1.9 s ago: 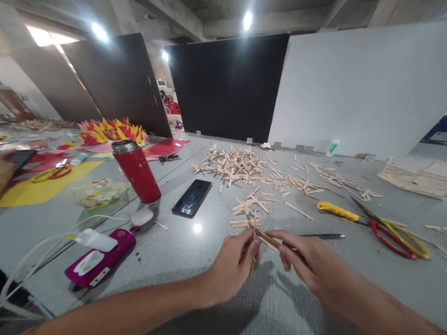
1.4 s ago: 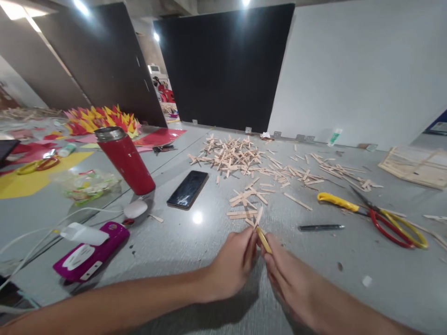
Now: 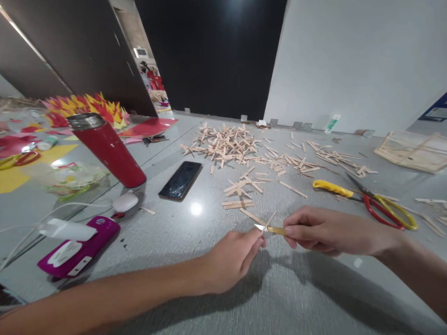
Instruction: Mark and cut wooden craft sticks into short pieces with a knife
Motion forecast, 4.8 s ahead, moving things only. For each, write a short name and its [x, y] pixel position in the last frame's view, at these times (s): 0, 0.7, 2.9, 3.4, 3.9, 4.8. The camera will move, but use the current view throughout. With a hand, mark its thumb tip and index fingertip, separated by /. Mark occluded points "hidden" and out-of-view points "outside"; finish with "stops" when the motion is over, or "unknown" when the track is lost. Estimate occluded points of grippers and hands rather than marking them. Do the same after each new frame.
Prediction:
slim gold craft knife: [275, 230] [271, 241] hidden [333, 175] [315, 159] [275, 249]
wooden craft stick: [268, 224] [261, 235] [248, 207] [251, 223] [254, 238] [259, 244]
left hand: [260, 243]/[265, 252] [273, 247]/[264, 226] [254, 217]/[246, 214] [250, 224]/[247, 229] [248, 229]/[245, 238] [250, 236]/[245, 252]
right hand: [279, 236]/[299, 250] [273, 243]/[288, 263] unknown

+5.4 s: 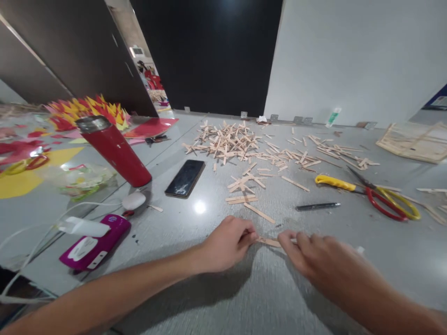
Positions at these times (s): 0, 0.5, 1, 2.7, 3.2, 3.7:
slim gold craft knife: [291, 241] [274, 232] [280, 228] hidden [296, 224] [297, 221]
wooden craft stick: [267, 242] [267, 235] [266, 229] [260, 229] stops
right hand: [312, 254]/[291, 245] [303, 238]/[287, 240] [298, 235]/[283, 236] unknown

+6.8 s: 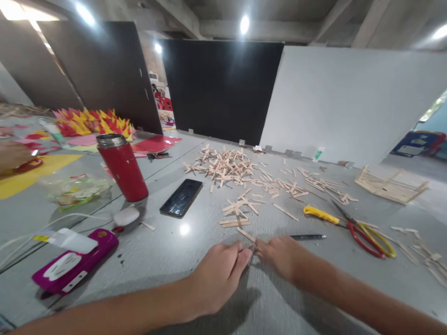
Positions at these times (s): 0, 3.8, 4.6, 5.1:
slim gold craft knife: hidden [253, 247] [253, 237] [254, 241]
wooden craft stick: [252, 249] [246, 230] [240, 221] [244, 226]
left hand: [246, 247]/[242, 268] [240, 246]/[237, 262] [239, 234]/[240, 250] [240, 243]/[237, 260]
right hand: [259, 251]/[260, 255] [246, 259]/[259, 272] [255, 243]/[257, 253] unknown

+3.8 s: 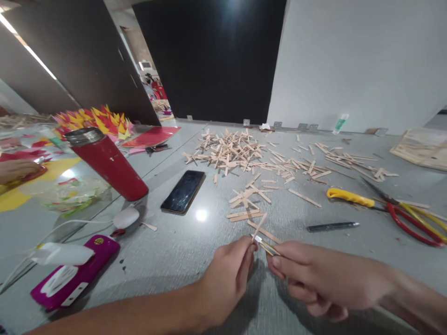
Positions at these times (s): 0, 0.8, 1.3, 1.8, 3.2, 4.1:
slim gold craft knife: [269, 248] [268, 235] [270, 242] [272, 252] [279, 250] [266, 234]
wooden craft stick: [258, 227] [251, 216] [256, 223] [260, 227] [266, 232] [251, 222]
left hand: [253, 247]/[250, 267] [251, 233]/[253, 250] [252, 244]/[250, 264] [255, 250]/[258, 266] [256, 246]/[260, 260] [252, 230]/[250, 246]
right hand: [261, 264]/[279, 280] [272, 243]/[274, 254] unknown

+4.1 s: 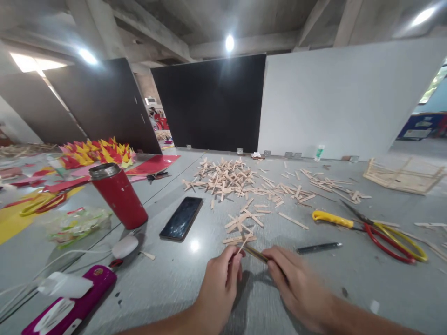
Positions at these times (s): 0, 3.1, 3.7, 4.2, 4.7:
slim gold craft knife: [258, 255] [275, 293] [274, 276] [273, 286] [280, 293]
wooden craft stick: [244, 244] [259, 283] [253, 274] [251, 283] [262, 290]
left hand: [245, 251]/[244, 268] [262, 314]/[258, 297] [277, 300]/[256, 287] [269, 298]/[257, 293] [278, 321]/[263, 303]
right hand: [272, 260]/[261, 265] [288, 298]/[292, 301] [284, 287]/[288, 292] [298, 289]/[273, 282] [301, 287]/[291, 307]

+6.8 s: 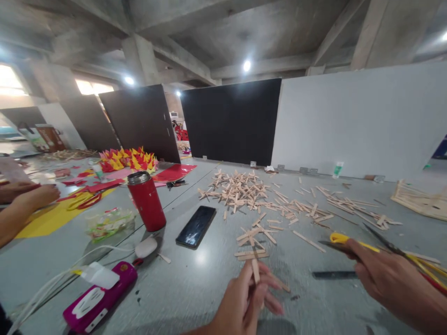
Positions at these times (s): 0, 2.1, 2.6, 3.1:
slim gold craft knife: hidden hidden [284, 298] [277, 293]
wooden craft stick: [256, 271] [262, 261] [260, 265] [262, 266]
left hand: [264, 279]/[269, 282] [273, 275]/[271, 261] [275, 283]/[269, 268] [273, 288]/[270, 272]

